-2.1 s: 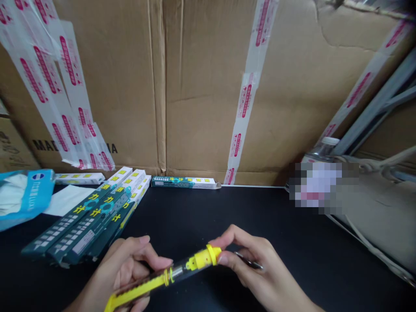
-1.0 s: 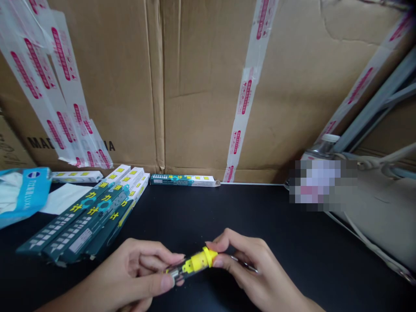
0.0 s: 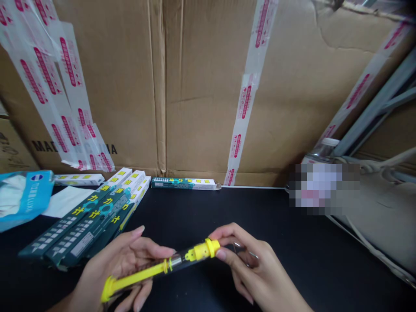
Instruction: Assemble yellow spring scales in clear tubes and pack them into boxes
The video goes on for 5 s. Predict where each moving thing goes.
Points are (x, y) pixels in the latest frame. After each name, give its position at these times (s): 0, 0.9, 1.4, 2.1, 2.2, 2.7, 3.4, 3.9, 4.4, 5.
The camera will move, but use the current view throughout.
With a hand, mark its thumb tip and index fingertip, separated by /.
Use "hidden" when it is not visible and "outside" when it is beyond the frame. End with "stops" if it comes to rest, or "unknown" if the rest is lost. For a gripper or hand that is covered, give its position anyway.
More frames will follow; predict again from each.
yellow spring scale in clear tube: (162, 268) (163, 268) (168, 271) (171, 271) (171, 271) (170, 272) (169, 274) (163, 271) (166, 276) (166, 279)
metal wire loop handle: (246, 253) (243, 258) (243, 253) (247, 253) (246, 252) (244, 253) (242, 259) (225, 254) (212, 269) (211, 271)
left hand: (150, 230)/(172, 256) (157, 231)/(162, 262) (179, 266)/(171, 273) (178, 270)/(187, 257) (176, 272)/(187, 258) (178, 277)/(182, 258) (181, 272)/(185, 259) (189, 262)/(184, 265) (194, 268)/(195, 281) (194, 272)/(192, 287)
right hand: (213, 241)/(209, 244) (213, 247)/(211, 249) (212, 243)/(217, 267) (209, 253)/(202, 244) (208, 253)/(201, 244) (207, 257)/(202, 251) (207, 256)/(199, 249) (200, 275)/(201, 243) (219, 253)/(197, 251) (218, 257)/(196, 252)

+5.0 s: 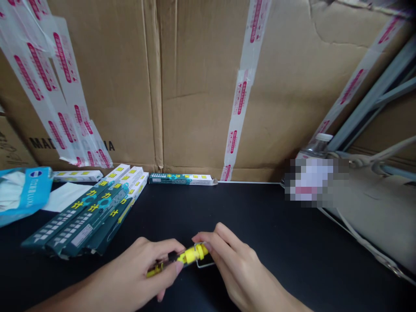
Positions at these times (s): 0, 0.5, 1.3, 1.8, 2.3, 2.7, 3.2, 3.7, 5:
yellow spring scale in clear tube: (162, 267) (159, 273) (148, 268) (137, 277) (135, 288) (143, 271) (147, 266) (145, 268) (149, 265)
metal wire loop handle: (205, 259) (204, 261) (201, 263) (197, 262) (201, 274) (200, 249) (196, 263) (198, 271) (202, 260)
left hand: (189, 260)/(187, 274) (181, 273)/(183, 272) (183, 264)/(172, 270) (173, 279)/(183, 258) (169, 286)/(179, 265) (187, 272)/(182, 262) (186, 262)/(180, 259) (186, 266)/(182, 263) (188, 264)/(180, 264)
right hand: (212, 247)/(191, 242) (224, 253)/(194, 238) (203, 258)/(199, 265) (196, 251)/(206, 289) (189, 281)/(191, 271) (207, 257)/(191, 258) (202, 254)/(200, 270) (209, 265)/(192, 260) (206, 267)/(194, 264)

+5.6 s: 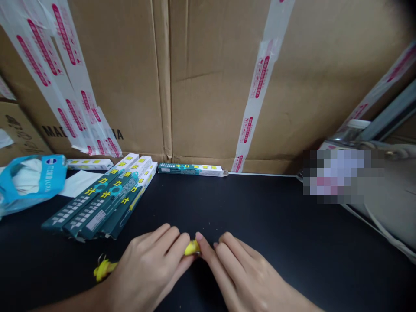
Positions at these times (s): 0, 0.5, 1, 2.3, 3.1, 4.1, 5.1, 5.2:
yellow spring scale in clear tube: (150, 258) (152, 260) (151, 260) (155, 261) (159, 254) (157, 257) (163, 246) (162, 248)
metal wire loop handle: (207, 250) (206, 253) (205, 254) (213, 258) (216, 250) (213, 243) (217, 240) (216, 245)
left hand: (192, 247)/(187, 256) (193, 246)/(189, 254) (194, 251)/(194, 243) (186, 259)/(197, 250) (195, 258)/(196, 243) (194, 259)/(196, 241) (192, 248)/(188, 239) (191, 249)/(190, 241)
right hand: (225, 265)/(199, 241) (226, 262)/(204, 243) (218, 256)/(201, 244) (202, 254)/(196, 255) (204, 251)/(198, 244) (201, 250)/(196, 250) (210, 242)/(202, 215) (203, 269)/(202, 228)

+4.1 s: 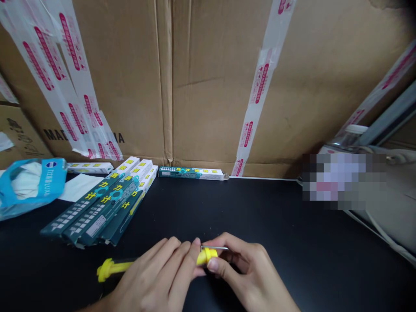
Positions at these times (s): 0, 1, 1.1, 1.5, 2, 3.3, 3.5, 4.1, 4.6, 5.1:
yellow spring scale in clear tube: (159, 263) (164, 253) (164, 255) (165, 258) (161, 258) (158, 258) (161, 258) (158, 271) (160, 276) (158, 274)
metal wire loop handle: (216, 249) (220, 246) (219, 251) (219, 263) (216, 253) (215, 256) (210, 264) (206, 269) (205, 281) (206, 280)
left hand: (197, 266)/(199, 247) (195, 254)/(190, 245) (194, 256)/(192, 247) (184, 250)/(192, 261) (179, 252)/(190, 260) (194, 255)/(192, 235) (191, 258)/(192, 237) (199, 256)/(196, 258) (203, 270)/(198, 272) (182, 260)/(194, 261)
right hand: (203, 256)/(198, 256) (213, 248)/(204, 220) (206, 277)/(204, 234) (206, 254)/(203, 249) (201, 248)/(200, 250) (222, 230)/(215, 235) (205, 241)/(197, 241) (207, 225)/(205, 231) (212, 238)/(211, 248) (206, 226)/(200, 238)

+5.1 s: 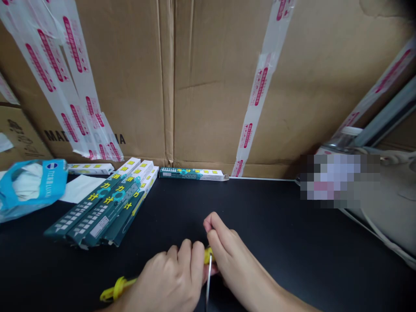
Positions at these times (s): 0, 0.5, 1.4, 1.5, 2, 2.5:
yellow spring scale in clear tube: (161, 274) (170, 261) (186, 290) (190, 293) (186, 296) (184, 265)
metal wire loop handle: (209, 279) (208, 272) (224, 296) (226, 300) (225, 290) (212, 274)
left hand: (185, 260)/(197, 260) (193, 252)/(196, 256) (209, 272)/(203, 277) (209, 272)/(205, 275) (207, 285)/(205, 276) (205, 255)/(199, 261)
right hand: (208, 226)/(203, 238) (205, 220)/(200, 224) (203, 207)/(188, 222) (209, 207)/(190, 220) (208, 209)/(189, 234) (224, 202)/(215, 214)

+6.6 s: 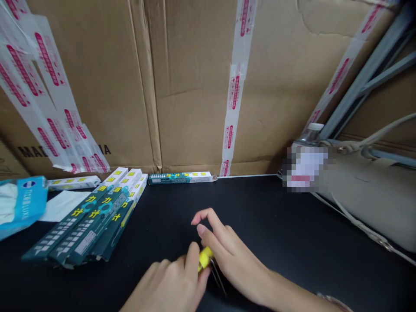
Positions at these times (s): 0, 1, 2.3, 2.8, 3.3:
yellow spring scale in clear tube: (174, 286) (180, 238) (208, 229) (214, 204) (198, 212)
metal wire loop handle: (218, 277) hidden (217, 207) (230, 201) (216, 212)
left hand: (189, 263)/(193, 264) (163, 241)/(172, 238) (198, 258)/(190, 256) (176, 211)/(178, 213) (157, 206)/(158, 218)
right hand: (200, 224)/(194, 231) (206, 232)/(204, 218) (220, 203)/(212, 197) (228, 206)/(219, 192) (217, 223)/(209, 210)

